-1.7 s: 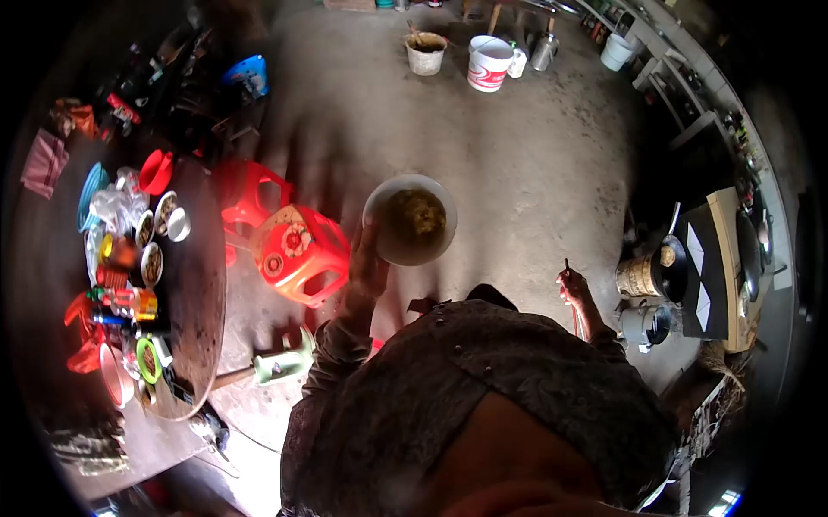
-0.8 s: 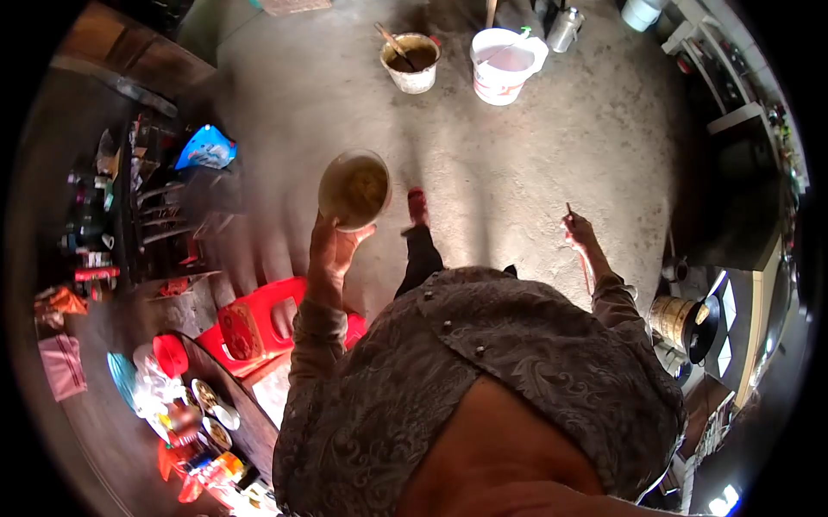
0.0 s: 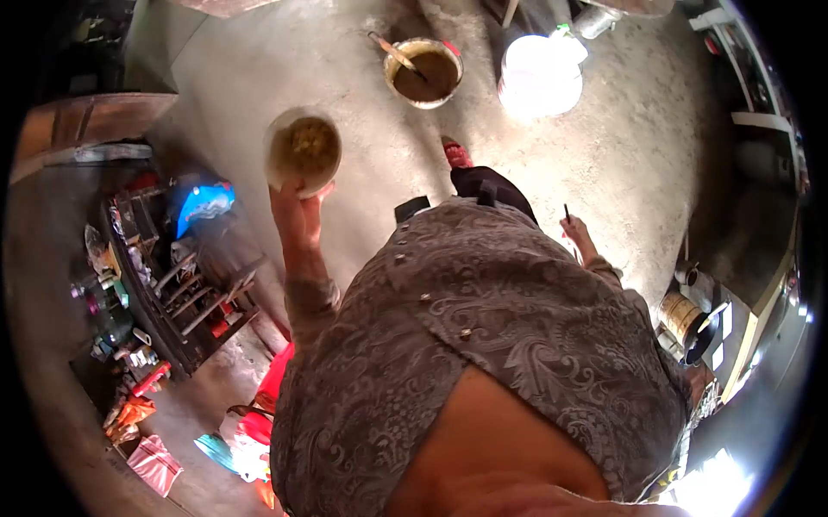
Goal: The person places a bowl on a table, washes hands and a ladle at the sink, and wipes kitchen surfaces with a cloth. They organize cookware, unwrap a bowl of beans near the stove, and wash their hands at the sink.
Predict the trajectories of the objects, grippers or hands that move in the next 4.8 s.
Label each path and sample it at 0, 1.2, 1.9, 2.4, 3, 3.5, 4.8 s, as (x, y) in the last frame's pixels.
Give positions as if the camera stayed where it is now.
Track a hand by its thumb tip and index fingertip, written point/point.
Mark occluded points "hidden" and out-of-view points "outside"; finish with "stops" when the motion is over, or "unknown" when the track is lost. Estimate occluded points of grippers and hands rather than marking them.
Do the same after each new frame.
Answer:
white bowl of food: (304, 151) outside outside outside stops
dark chopsticks: (568, 220) (446, 77) (532, 151) (579, 205) (589, 206) (615, 153) (676, 22)
left hand: (299, 176)/(288, 151) (246, 11)/outside outside outside outside (581, 42)/(591, 48) (672, 2)/(672, 6)
right hand: (560, 218)/(561, 223) (435, 80)/(444, 85) (563, 212)/(556, 217) (570, 199)/(565, 206) (585, 196)/(577, 200) (624, 150)/(622, 159) (721, 204)/(717, 206)

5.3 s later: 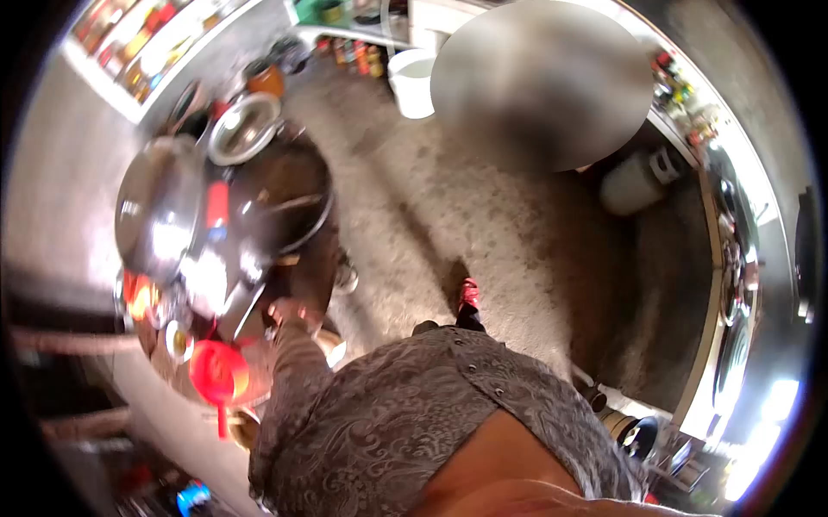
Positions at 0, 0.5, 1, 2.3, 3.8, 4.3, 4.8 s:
left hand: (300, 304)/(292, 306) (274, 218)/(272, 226) (431, 20)/(430, 18) outside outside outside outside
right hand: (552, 363)/(547, 368) (569, 176)/(569, 182) (536, 21)/(525, 28) (498, 5)/outside outside outside outside

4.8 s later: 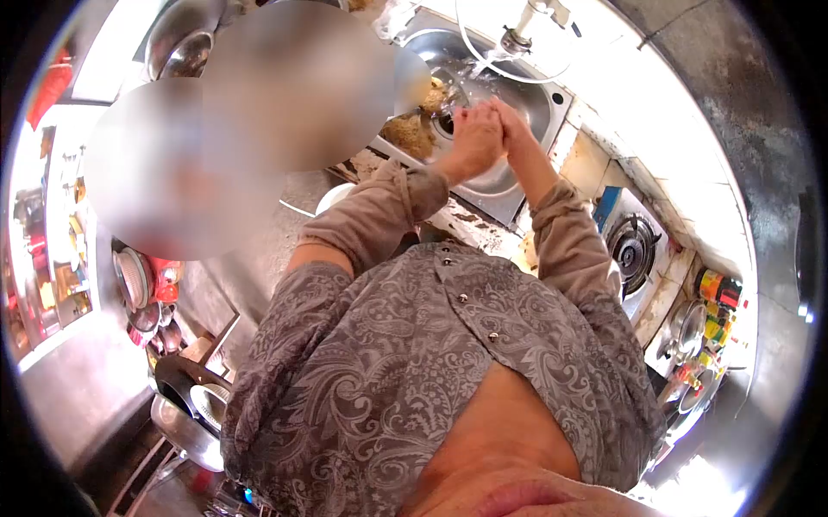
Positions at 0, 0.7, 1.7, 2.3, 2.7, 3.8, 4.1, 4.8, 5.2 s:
metal ladle with wooden handle: (383, 119) (383, 119) (438, 107) (529, 150) (536, 175) (539, 196) (537, 193) (540, 161) (586, 173)
small yellow loofah sponge: (433, 93) (433, 93) (433, 93) (433, 93) (433, 93) (480, 97) (458, 164) (472, 169) (526, 132)
small clear plastic bag: (393, 17) (393, 17) (393, 17) (396, 11) outside (332, 75) stops
left hand: (503, 134)/(495, 108) (487, 64)/(504, 65) (423, 122)/(429, 87) (393, 10)/(385, 8) outside (470, 101)/(491, 86) (452, 150)/(447, 149) (470, 172)/(476, 166) (523, 131)/(524, 132)
right hand: (492, 94)/(474, 103) (494, 82)/(461, 73) (426, 100)/(410, 106) (527, 142)/(517, 149) (536, 180)/(526, 183) (541, 198)/(531, 204) (537, 193)/(527, 200) (537, 160)/(531, 165) (584, 169)/(574, 173)

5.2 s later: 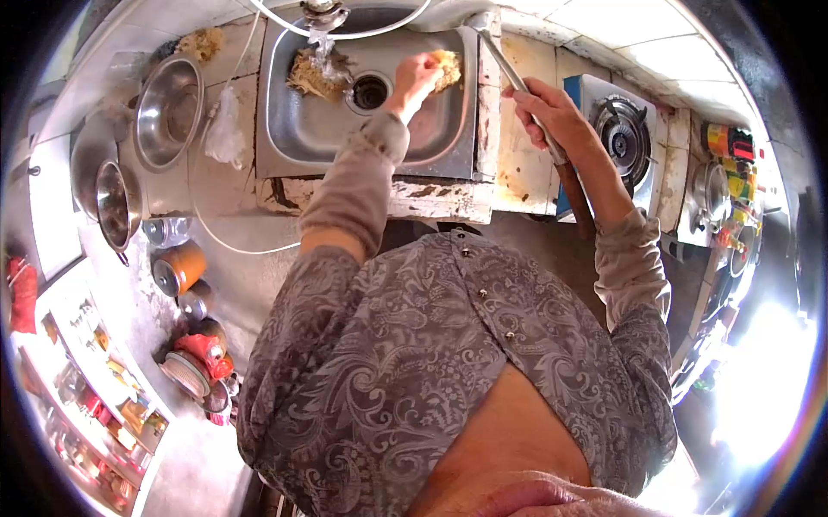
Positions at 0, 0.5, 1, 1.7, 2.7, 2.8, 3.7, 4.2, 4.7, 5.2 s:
metal ladle with wooden handle: (523, 90) (494, 92) (370, 96) (420, 96) (426, 130) (433, 134) (464, 114) (388, 115) (392, 134) (340, 121)
small yellow loofah sponge: (444, 69) (427, 53) (405, 129) (352, 134) (391, 137) stops
left hand: (438, 70)/(440, 71) (431, 54)/(431, 50) (362, 116)/(357, 121) (351, 128)/(351, 124) (224, 50)/(220, 48) (225, 47)/(225, 50) (335, 85)/(334, 77) (342, 109)/(348, 104) (345, 86)/(363, 84) (309, 89)/(335, 90)
right hand: (513, 92)/(506, 100) (487, 91)/(476, 97) (344, 82)/(341, 91) (418, 89)/(408, 101) (430, 136)/(420, 140) (430, 135)/(420, 139) (463, 118)/(452, 121) (362, 99)/(363, 109) (382, 139)/(384, 146) (311, 85)/(314, 93)

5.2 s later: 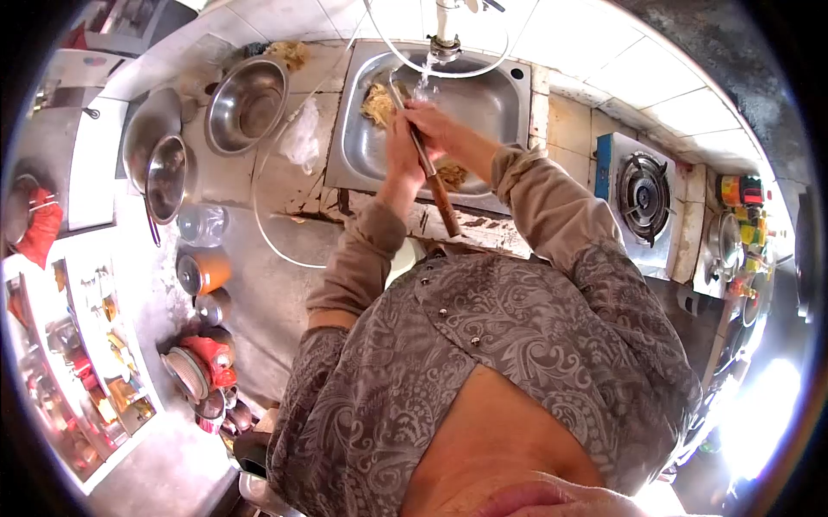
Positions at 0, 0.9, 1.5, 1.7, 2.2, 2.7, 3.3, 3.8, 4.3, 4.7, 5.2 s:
metal ladle with wooden handle: (418, 145) (439, 131) (446, 169) (446, 169) (446, 169) (446, 169) (446, 169) (446, 169) hidden hidden hidden
faucet lever handle: (493, 5) (493, 5) (493, 5) (493, 5) (493, 5) (468, 11) (564, 44) hidden hidden hidden hidden
left hand: (399, 111)/(420, 117) (440, 130)/(444, 144) (411, 79)/(421, 78) (419, 88)/(426, 90) (441, 108)/(450, 88) (450, 101)/(454, 101) (415, 113)/(406, 128) (619, 284)/(628, 264) (663, 388)/(671, 382) (699, 414)/(709, 414) (719, 388)/(725, 387)
right hand: (397, 110)/(398, 118) (454, 128)/(448, 141) (421, 69)/(413, 77) (424, 78)/(425, 89) (429, 98)/(410, 101) outside/(445, 2) (559, 205)/(559, 200) (581, 416)/(579, 416) (534, 448)/(531, 446) (583, 451)/(581, 448) (659, 452)/(660, 452)

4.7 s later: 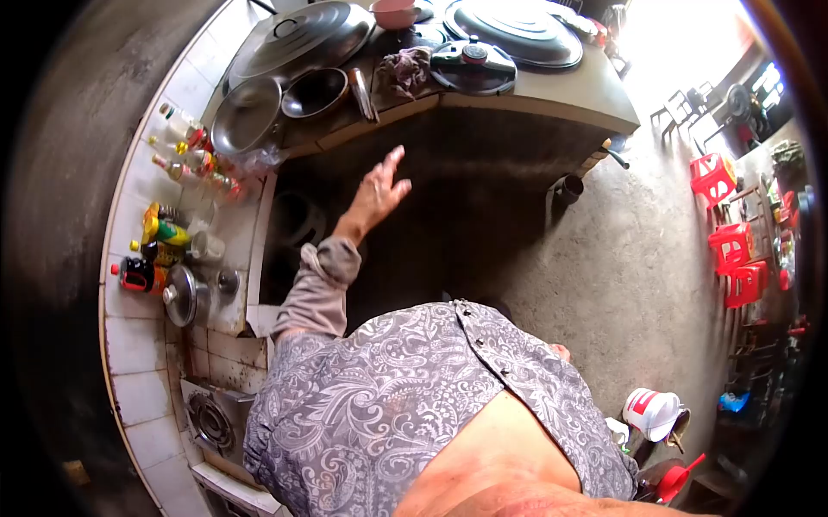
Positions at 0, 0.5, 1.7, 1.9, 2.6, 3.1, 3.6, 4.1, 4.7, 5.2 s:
pink-gray cleaning cloth: (405, 71) (416, 61) (376, 62) (393, 57) (422, 108) (366, 41) (383, 75) (482, 48) (359, 181) (337, 198)
pressure cooker lid: (472, 66) (472, 66) (550, 79) (567, 79) (547, 45) (547, 45) (547, 45) (547, 45) hidden hidden
bamboo pot brush: (364, 94) (364, 94) (364, 94) (364, 94) (351, 116) (450, 92) (526, 68) (518, 39) (395, 90) (375, 99)
left hand: (407, 184)/(401, 149) (417, 65)/(413, 48) (382, 59)/(367, 58) (404, 67)/(386, 61) (423, 113)/(423, 96) (373, 38)/(361, 33) (388, 82)/(378, 74) (498, 60)/(494, 48) (364, 173)/(355, 163) (337, 193)/(321, 190)
right hand: (552, 345)/(548, 347) (568, 143)/(569, 137) (560, 87)/(548, 70) (576, 89)/(565, 70) (375, 90)/(362, 83) (476, 71)/(461, 60) (549, 61)/(537, 46) (543, 39)/(530, 22) (396, 58)/(383, 59) (334, 75)/(340, 74)

